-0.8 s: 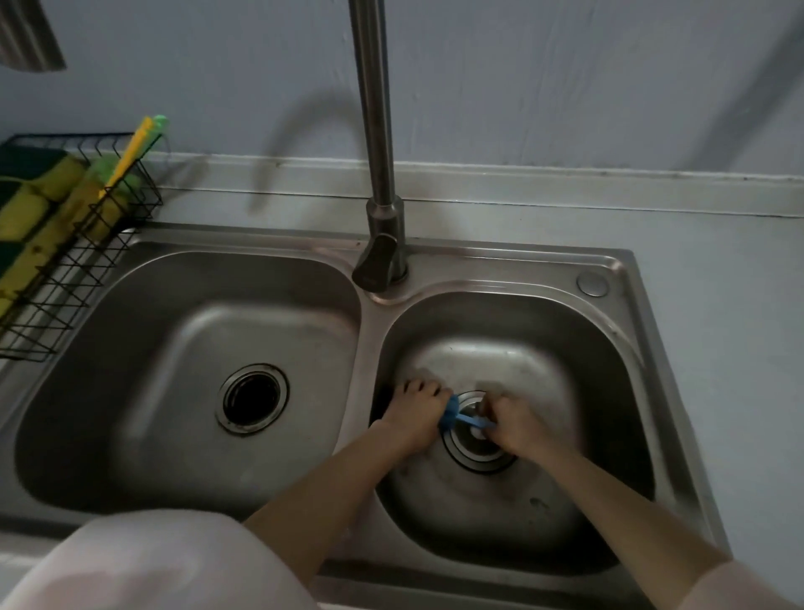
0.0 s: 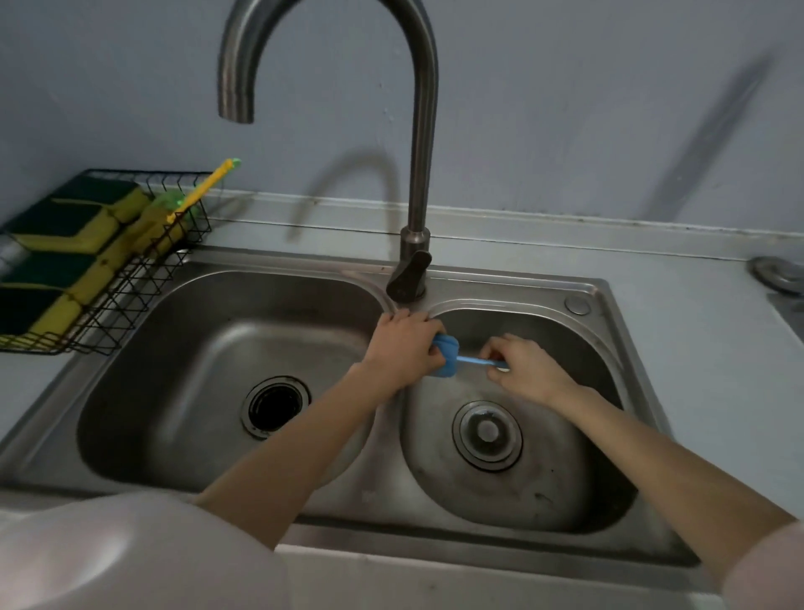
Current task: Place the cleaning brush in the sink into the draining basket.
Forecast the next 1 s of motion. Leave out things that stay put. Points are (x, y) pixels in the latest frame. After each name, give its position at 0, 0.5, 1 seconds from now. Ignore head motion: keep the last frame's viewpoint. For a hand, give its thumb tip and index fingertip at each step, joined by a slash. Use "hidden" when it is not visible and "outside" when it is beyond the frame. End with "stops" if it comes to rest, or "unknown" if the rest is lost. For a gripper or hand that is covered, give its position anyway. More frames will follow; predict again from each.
blue sponge cleaning brush: (464, 360) (286, 318) (122, 249)
left hand: (438, 347)/(442, 325) (231, 304)/(238, 289) (50, 249)/(69, 232)
right hand: (486, 367)/(480, 359) (336, 322)/(330, 309) (199, 233)/(197, 225)

